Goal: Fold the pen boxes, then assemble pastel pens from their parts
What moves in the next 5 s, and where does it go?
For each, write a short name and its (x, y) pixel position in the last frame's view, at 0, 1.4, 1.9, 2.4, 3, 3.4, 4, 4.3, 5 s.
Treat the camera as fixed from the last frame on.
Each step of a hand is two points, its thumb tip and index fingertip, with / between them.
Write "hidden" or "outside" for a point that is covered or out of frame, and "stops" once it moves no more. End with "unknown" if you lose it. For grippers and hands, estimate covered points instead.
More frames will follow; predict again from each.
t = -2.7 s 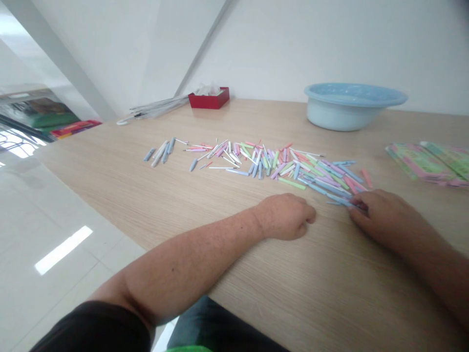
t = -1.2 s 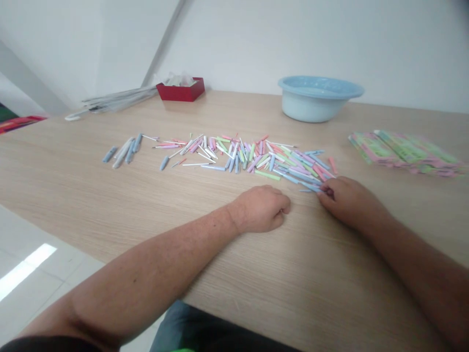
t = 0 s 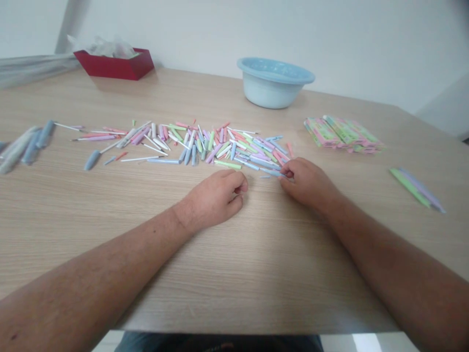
blue pen front barrel: (272, 172) (260, 184) (247, 200) (240, 189) (248, 194) stops
left hand: (236, 196)/(242, 196) (240, 190)/(247, 178) (247, 203)/(246, 204) (242, 192)/(241, 191) (248, 198)/(248, 196) stops
right hand: (282, 178)/(282, 177) (272, 187)/(271, 185) (258, 203)/(256, 201) (280, 175)/(276, 171) (277, 163)/(273, 162) (279, 167)/(276, 168) (289, 169)/(286, 169) (287, 171)/(285, 173) (285, 175)/(285, 178)

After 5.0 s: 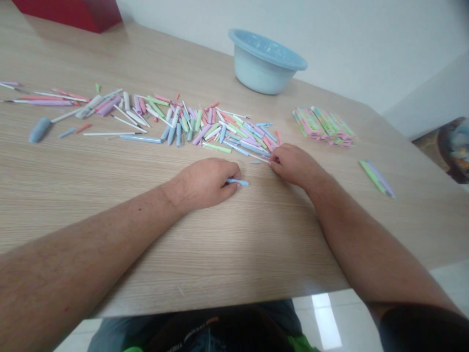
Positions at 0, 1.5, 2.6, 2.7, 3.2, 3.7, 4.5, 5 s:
blue pen front barrel: (236, 181) (231, 177) (221, 159) (225, 161) (224, 164) (219, 159) stops
white ink refill: hidden (281, 163) (249, 145) (248, 145) (261, 140) (268, 148) (275, 143) (270, 147)
left hand: (236, 184)/(234, 183) (230, 179)/(232, 178) (229, 174)/(231, 166) (231, 177)/(233, 170) (242, 170)/(236, 176) (232, 163)/(231, 167) stops
right hand: (272, 162)/(271, 166) (269, 154)/(270, 153) (246, 153)/(247, 152) (243, 155)/(245, 153) (244, 155)/(250, 155) (252, 149)/(257, 150) (256, 148)/(260, 148) (253, 152)/(256, 153)

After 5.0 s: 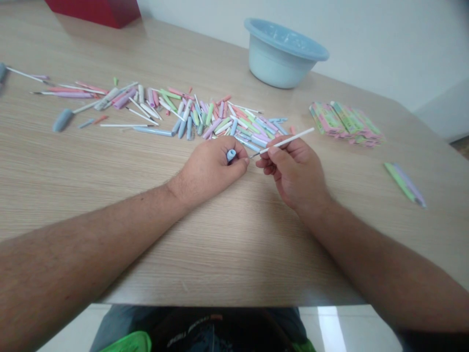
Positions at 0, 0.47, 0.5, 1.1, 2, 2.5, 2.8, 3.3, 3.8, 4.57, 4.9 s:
blue pen front barrel: (231, 154) (232, 158) (233, 158) (244, 162) (245, 161) (248, 163) (248, 164) (246, 147) (236, 132) (238, 134) (244, 143)
white ink refill: (284, 142) (276, 146) (274, 146) (278, 142) (278, 144) (266, 154) (263, 155) (257, 132) (244, 113) (247, 116) (253, 126)
left hand: (243, 160)/(243, 163) (244, 163)/(245, 166) (245, 163)/(245, 166) (241, 172)/(251, 169) (244, 168)/(258, 166) (245, 169)/(257, 164) (245, 169)/(255, 167) (245, 155)/(246, 157) (235, 140)/(236, 146) (238, 142)/(238, 148) (242, 149)/(243, 151)
right hand: (265, 147)/(268, 149) (257, 153)/(261, 153) (256, 153)/(261, 153) (266, 143)/(268, 150) (260, 151)/(264, 150) (271, 147)/(273, 136) (277, 138)/(278, 144) (284, 135)/(280, 134) (259, 156)/(250, 156) (279, 147)/(274, 138) (276, 151)/(271, 146)

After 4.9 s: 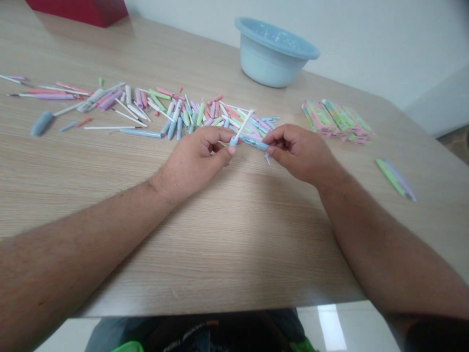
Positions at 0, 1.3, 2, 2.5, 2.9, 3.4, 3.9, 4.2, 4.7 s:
blue pen front barrel: (233, 143) (226, 176) (220, 174) (220, 174) (220, 174) (220, 174) (220, 174) (220, 174) hidden
white ink refill: (243, 125) (239, 180) stops
blue printed pen rear barrel: (255, 143) (255, 151) (242, 150) (236, 141) (237, 143) (236, 139) (230, 145) (226, 149) (218, 156)
left hand: (234, 150)/(236, 151) (220, 174)/(223, 179) (228, 153)/(235, 146) (225, 145)/(229, 137) stops
right hand: (268, 150)/(263, 145) (271, 157)/(264, 152) (259, 155)/(254, 149) (267, 151)/(262, 152) (264, 154)/(262, 156) (268, 149)/(264, 152) (265, 144)/(266, 145) (245, 152)/(254, 152) (238, 162)/(246, 164)

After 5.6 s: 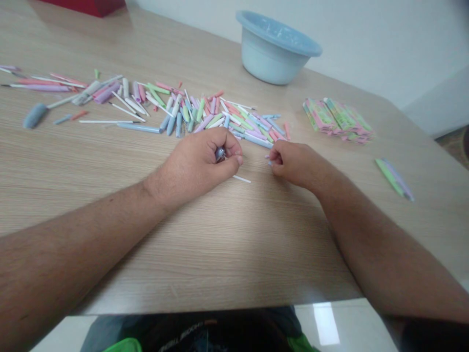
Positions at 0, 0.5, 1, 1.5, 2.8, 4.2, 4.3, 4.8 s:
small blue pen plunger: (270, 162) (268, 164) (267, 158) (265, 145) (252, 150) (249, 155) stops
right hand: (277, 163)/(269, 160) (273, 165)/(270, 167) (266, 155)/(265, 151) (261, 138)/(265, 136) (251, 150)/(255, 145) (244, 158)/(247, 154) stops

